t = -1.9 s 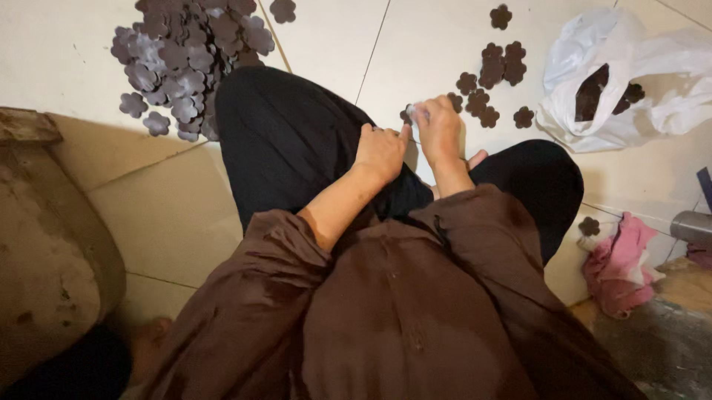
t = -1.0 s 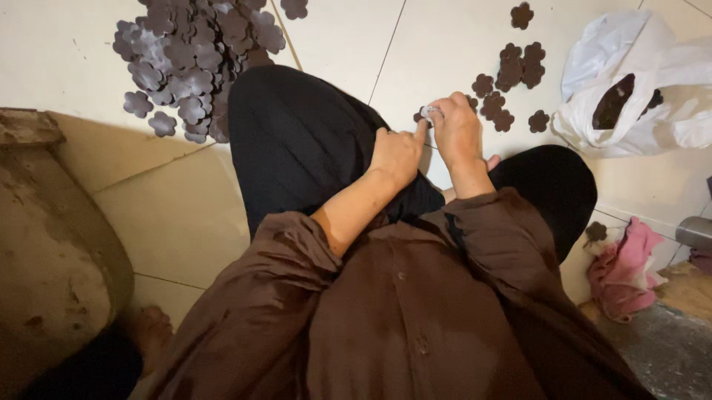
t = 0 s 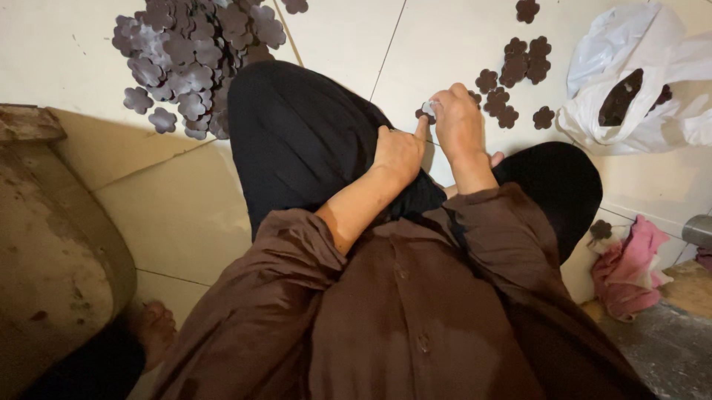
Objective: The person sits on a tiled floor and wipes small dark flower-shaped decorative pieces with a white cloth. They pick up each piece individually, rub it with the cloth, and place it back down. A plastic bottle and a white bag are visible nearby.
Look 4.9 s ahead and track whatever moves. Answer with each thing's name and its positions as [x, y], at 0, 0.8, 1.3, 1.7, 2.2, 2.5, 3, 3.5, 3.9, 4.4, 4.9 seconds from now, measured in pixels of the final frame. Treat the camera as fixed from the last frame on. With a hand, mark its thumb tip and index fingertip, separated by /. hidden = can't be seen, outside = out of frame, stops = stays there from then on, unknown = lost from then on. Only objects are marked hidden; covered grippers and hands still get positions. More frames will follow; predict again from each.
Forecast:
small white cloth: [429, 108] [440, 119] [452, 112] [433, 116] [433, 114] [427, 118] [433, 114] [431, 112] [444, 109] [447, 109] [438, 113]
right hand: [434, 105]/[433, 103] [439, 118]/[443, 114] [447, 109]/[448, 105] [438, 112]/[437, 110] [438, 111]/[438, 111] [435, 109]/[434, 107] [431, 110]/[435, 108] [431, 109]/[432, 103] [441, 104]/[444, 102] [442, 99]/[444, 97] [437, 113]/[435, 104]

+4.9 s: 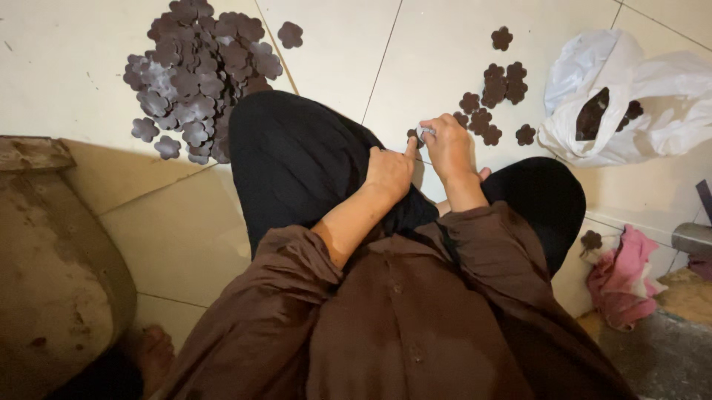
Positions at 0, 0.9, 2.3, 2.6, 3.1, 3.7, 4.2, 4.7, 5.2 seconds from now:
small white cloth: [425, 132] [428, 129] [433, 143] [424, 137] [430, 146] [423, 142] [419, 140] [428, 139] [430, 139]
right hand: [423, 133]/[421, 124] [422, 126]/[424, 122] [428, 139]/[433, 138] [424, 133]/[425, 132] [426, 144]/[428, 141] [421, 136]/[421, 134] [419, 134]/[418, 134] [428, 129]/[429, 130] [432, 134]/[433, 133]

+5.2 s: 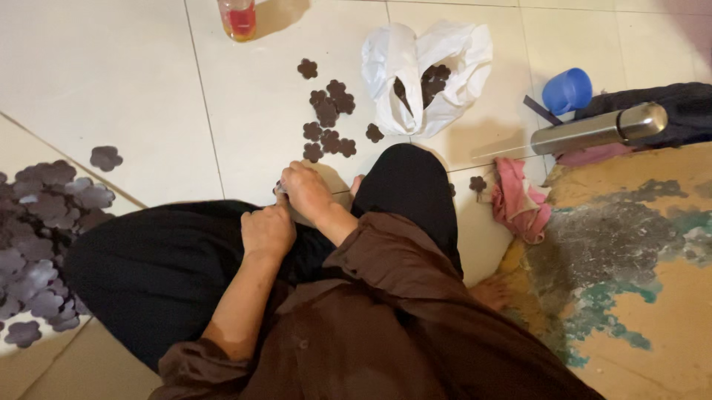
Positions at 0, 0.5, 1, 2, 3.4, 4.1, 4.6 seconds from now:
small white cloth: [281, 187] [283, 186] [283, 183] [284, 183] [282, 185] [287, 176] [292, 171]
left hand: [279, 216]/[277, 189] [280, 214]/[277, 188] [281, 216]/[278, 189] [281, 215]/[278, 187] [278, 218]/[275, 192] [280, 196]/[278, 185] [278, 185]/[280, 174]
right hand: [281, 180]/[282, 179] [278, 177]/[280, 175] [279, 173]/[282, 175] [277, 177]/[282, 174] [277, 181]/[279, 180] [284, 165]/[284, 165] [287, 168]/[287, 161]

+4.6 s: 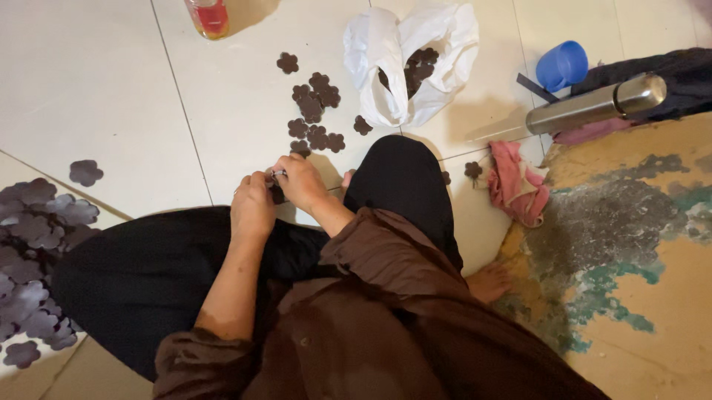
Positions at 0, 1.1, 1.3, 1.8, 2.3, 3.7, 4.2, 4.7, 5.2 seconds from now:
small white cloth: [276, 173] [268, 181] [269, 185] [265, 180] [267, 181] [267, 171] [255, 188] [271, 178] [272, 184]
left hand: [265, 188]/[265, 177] [270, 220]/[269, 192] [270, 217]/[271, 195] [270, 216]/[270, 191] stops
right hand: [271, 171]/[270, 164] [266, 174]/[267, 174] [266, 180]/[268, 179] [260, 174]/[264, 174] [262, 175]/[265, 176] [261, 169]/[263, 168] [253, 185]/[251, 184] [264, 179]/[262, 178] [283, 211]/[263, 178]

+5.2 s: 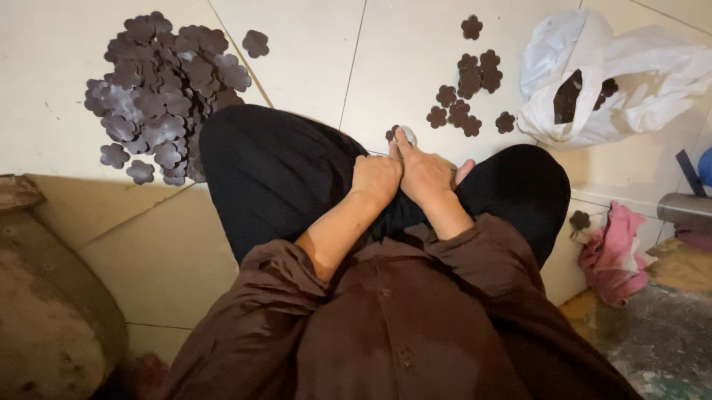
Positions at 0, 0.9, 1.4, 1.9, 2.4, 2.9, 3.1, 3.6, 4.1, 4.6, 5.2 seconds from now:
small white cloth: [407, 136] [409, 136] [406, 144] [401, 135] [425, 133] [399, 126] [398, 127] [400, 123] [440, 111] [439, 111] [401, 139]
dark brown flower-shaped piece: [394, 134] [393, 134] [393, 134] [393, 136] [399, 139] [397, 142] [396, 143] [397, 141] [402, 146] [396, 135] [391, 134]
left hand: [389, 168]/[392, 140] [389, 168]/[392, 141] [388, 167]/[392, 140] [387, 168]/[392, 140] [384, 173]/[392, 135] [385, 168]/[391, 137] [387, 166]/[391, 134] [387, 167]/[393, 136] [403, 160]/[400, 129] [398, 132]/[403, 123] [392, 134]/[388, 122]
right hand: [403, 165]/[401, 126] [402, 168]/[405, 122] [414, 154]/[407, 119] [401, 136]/[397, 126] [415, 132]/[419, 126] [402, 134]/[407, 130] [401, 134]/[409, 132] [403, 127]/[410, 125] [440, 106]/[448, 104] [443, 106]/[441, 103] [396, 138]/[399, 135]

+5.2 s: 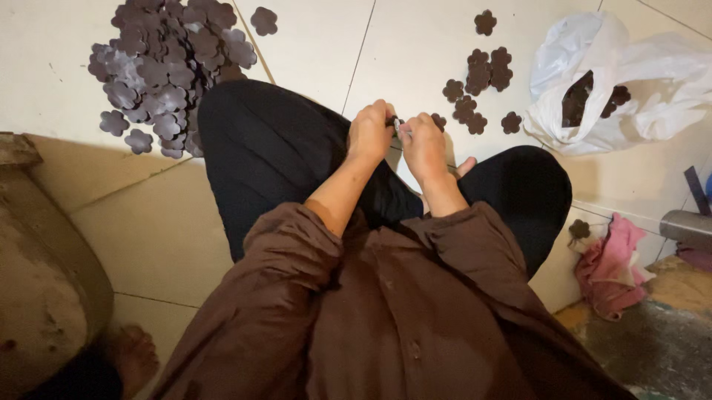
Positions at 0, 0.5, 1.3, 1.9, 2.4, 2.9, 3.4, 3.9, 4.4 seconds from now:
small white cloth: [403, 128] [398, 122] [398, 120] [396, 121] [395, 121] [437, 100] [423, 101] [419, 104] [414, 111]
left hand: [394, 122]/[391, 110] [386, 118]/[386, 114] [387, 122]/[384, 115] [386, 118]/[383, 114] [387, 122]/[385, 115] [388, 117]/[388, 116] [391, 113]/[388, 110] [555, 309]/[572, 301] [559, 330]/[584, 324]
right hand: [398, 127]/[400, 124] [397, 122]/[402, 120] [397, 121]/[403, 122] [397, 130]/[398, 126] [395, 124]/[398, 125] [434, 93]/[426, 85] [419, 103]/[420, 90] [414, 109]/[414, 90] [409, 106]/[420, 108]

